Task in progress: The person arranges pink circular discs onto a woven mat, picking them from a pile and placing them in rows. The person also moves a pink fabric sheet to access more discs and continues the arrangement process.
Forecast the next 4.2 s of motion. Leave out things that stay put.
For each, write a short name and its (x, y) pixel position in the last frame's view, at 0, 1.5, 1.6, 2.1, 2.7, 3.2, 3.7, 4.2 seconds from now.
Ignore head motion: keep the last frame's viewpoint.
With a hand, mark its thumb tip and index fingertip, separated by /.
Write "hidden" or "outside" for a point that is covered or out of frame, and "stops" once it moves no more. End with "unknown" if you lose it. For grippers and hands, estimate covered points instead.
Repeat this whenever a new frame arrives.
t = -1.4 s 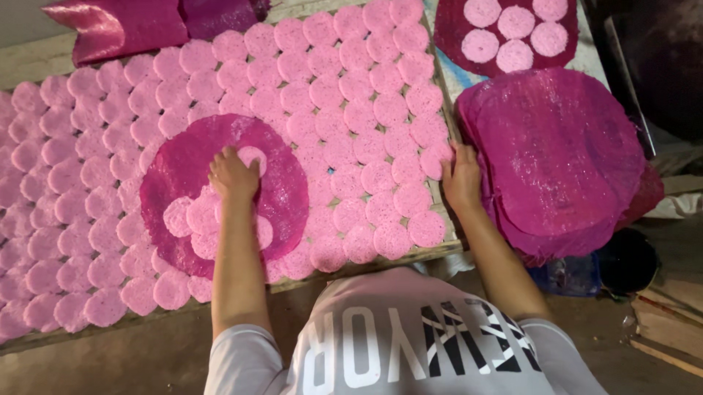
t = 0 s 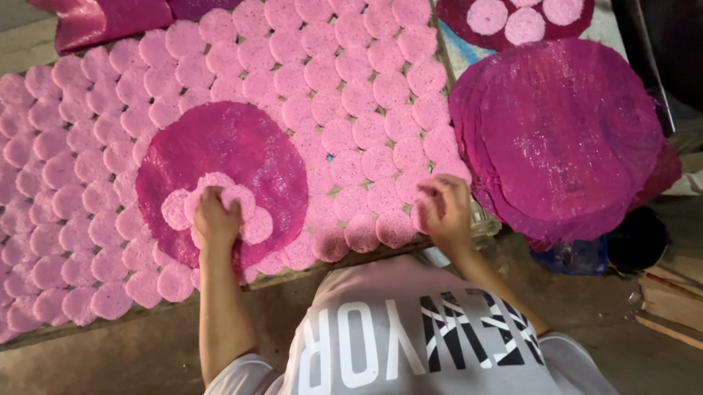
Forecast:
round magenta mesh sheet: (222, 187) (222, 187) (222, 187) (219, 224) (179, 276) outside outside outside
pink disc: (236, 202) (221, 191) (221, 191) (198, 237) (180, 271) outside outside hidden
pink disc: (256, 225) (260, 223) (260, 224) (252, 255) (230, 290) (24, 324) outside hidden
small pile of pink discs: (196, 208) (196, 208) (196, 208) (196, 255) (161, 298) outside outside outside
left hand: (239, 204)/(223, 193) (279, 232)/(269, 221) (272, 236)/(263, 225) (165, 263)/(132, 252) (127, 264)/(118, 256) outside outside outside/(15, 355)
right hand: (426, 198)/(428, 184) (476, 207)/(481, 199) (477, 205)/(482, 199) (336, 213)/(336, 200) (254, 210)/(264, 206) outside outside (183, 326)/(187, 309)

